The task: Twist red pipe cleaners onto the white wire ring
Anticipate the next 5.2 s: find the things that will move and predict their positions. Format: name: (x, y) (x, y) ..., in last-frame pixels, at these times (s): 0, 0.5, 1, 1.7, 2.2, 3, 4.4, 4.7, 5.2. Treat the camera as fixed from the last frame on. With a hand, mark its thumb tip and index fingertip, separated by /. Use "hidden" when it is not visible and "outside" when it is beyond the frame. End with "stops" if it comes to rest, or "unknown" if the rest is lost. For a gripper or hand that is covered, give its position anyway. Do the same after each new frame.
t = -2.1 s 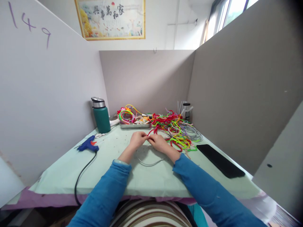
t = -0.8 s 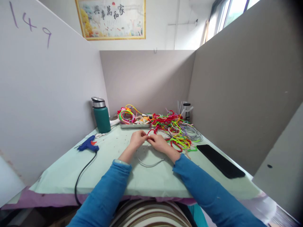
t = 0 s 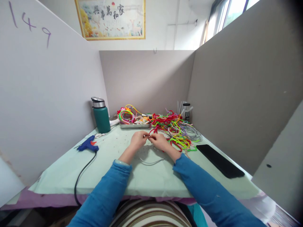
red pipe cleaner: (150, 132) (150, 134) (150, 134) (150, 133) (150, 134) (151, 138) (149, 140) stops
left hand: (148, 137)/(150, 136) (147, 138)/(150, 136) (147, 138)/(150, 137) (147, 138)/(150, 135) (147, 137)/(150, 136) (147, 138)/(148, 138) (148, 138)/(148, 142) stops

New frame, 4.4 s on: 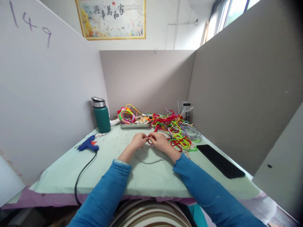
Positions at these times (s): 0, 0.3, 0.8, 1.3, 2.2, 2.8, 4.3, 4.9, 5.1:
red pipe cleaner: (149, 140) (149, 141) (149, 140) (148, 142) (152, 140) (150, 138) (141, 134) (139, 136) (152, 144)
left hand: (148, 138)/(148, 142) (148, 138)/(148, 141) (147, 140)/(148, 141) (146, 141)/(148, 140) (151, 139)/(151, 136) (148, 136)/(149, 137) (146, 130)/(147, 140) (148, 131)/(146, 135) (152, 139)/(148, 140)

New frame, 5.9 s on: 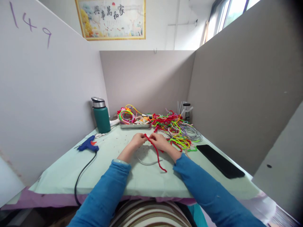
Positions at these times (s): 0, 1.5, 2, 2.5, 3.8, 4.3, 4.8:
red pipe cleaner: (151, 143) (148, 141) (150, 141) (151, 137) (153, 135) (152, 137) (150, 137)
left hand: (149, 138)/(147, 141) (152, 140)/(148, 142) (152, 141)/(148, 143) (152, 140)/(148, 143) (147, 143)/(146, 144) (148, 146)/(146, 146) (147, 146)/(145, 146)
right hand: (149, 139)/(150, 141) (147, 138)/(146, 137) (149, 137)/(148, 139) (151, 137)/(151, 140) (150, 144)/(148, 144) (150, 146)/(148, 146) (149, 147)/(148, 147)

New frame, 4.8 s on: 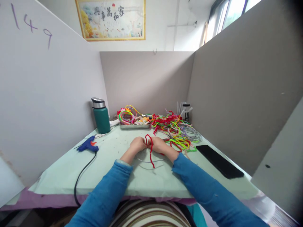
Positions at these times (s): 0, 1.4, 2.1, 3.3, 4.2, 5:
red pipe cleaner: (150, 137) (151, 138) (153, 133) (142, 124) (140, 128) (142, 127)
left hand: (147, 147)/(145, 147) (147, 138)/(148, 138) (148, 137)/(150, 137) (148, 137)/(150, 137) (148, 138)/(149, 139) (147, 138)/(148, 136)
right hand: (149, 147)/(148, 147) (150, 138)/(151, 141) (149, 136)/(152, 140) (150, 136)/(151, 139) stops

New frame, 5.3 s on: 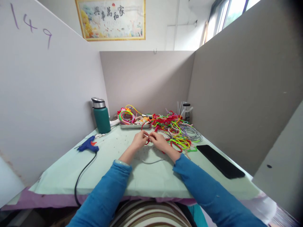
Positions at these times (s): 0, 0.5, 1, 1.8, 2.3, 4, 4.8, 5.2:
red pipe cleaner: (143, 127) (148, 139) (149, 141) (148, 141) (145, 141) (141, 131) (141, 129) (135, 130)

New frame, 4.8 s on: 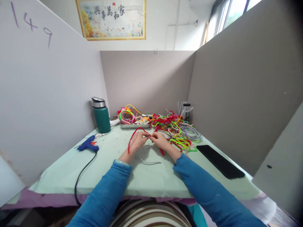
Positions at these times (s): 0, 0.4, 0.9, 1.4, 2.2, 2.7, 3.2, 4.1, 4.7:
red pipe cleaner: (141, 129) (135, 130) (132, 133) (132, 134) (145, 142) (146, 143) (146, 143) (146, 145) (144, 141)
left hand: (149, 137)/(151, 136) (148, 138)/(150, 138) (148, 139)/(150, 139) (148, 139)/(149, 140) (148, 138)/(149, 140) (148, 138)/(149, 141) (148, 139)/(149, 142) (150, 140)/(148, 141) (150, 134)/(148, 138)

